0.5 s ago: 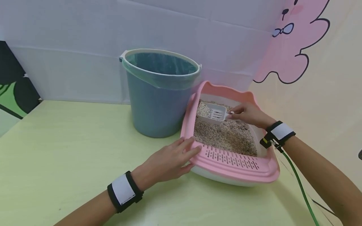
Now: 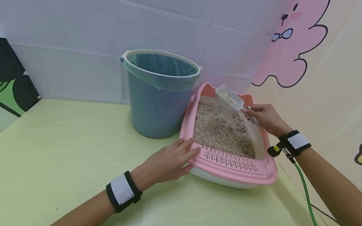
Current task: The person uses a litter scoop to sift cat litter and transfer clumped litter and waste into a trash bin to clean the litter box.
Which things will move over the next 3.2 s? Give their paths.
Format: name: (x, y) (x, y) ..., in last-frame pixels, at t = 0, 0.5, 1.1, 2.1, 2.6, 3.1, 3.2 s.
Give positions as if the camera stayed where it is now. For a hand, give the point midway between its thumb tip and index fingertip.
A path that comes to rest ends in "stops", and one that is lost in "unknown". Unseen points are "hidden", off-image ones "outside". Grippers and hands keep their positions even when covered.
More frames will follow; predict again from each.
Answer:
gray slotted litter scoop: (238, 105) (235, 89) (237, 88) (249, 119) (248, 120) (246, 105) hidden
right hand: (237, 110) (234, 94) (233, 94) (250, 119) (250, 121) (248, 108) unknown

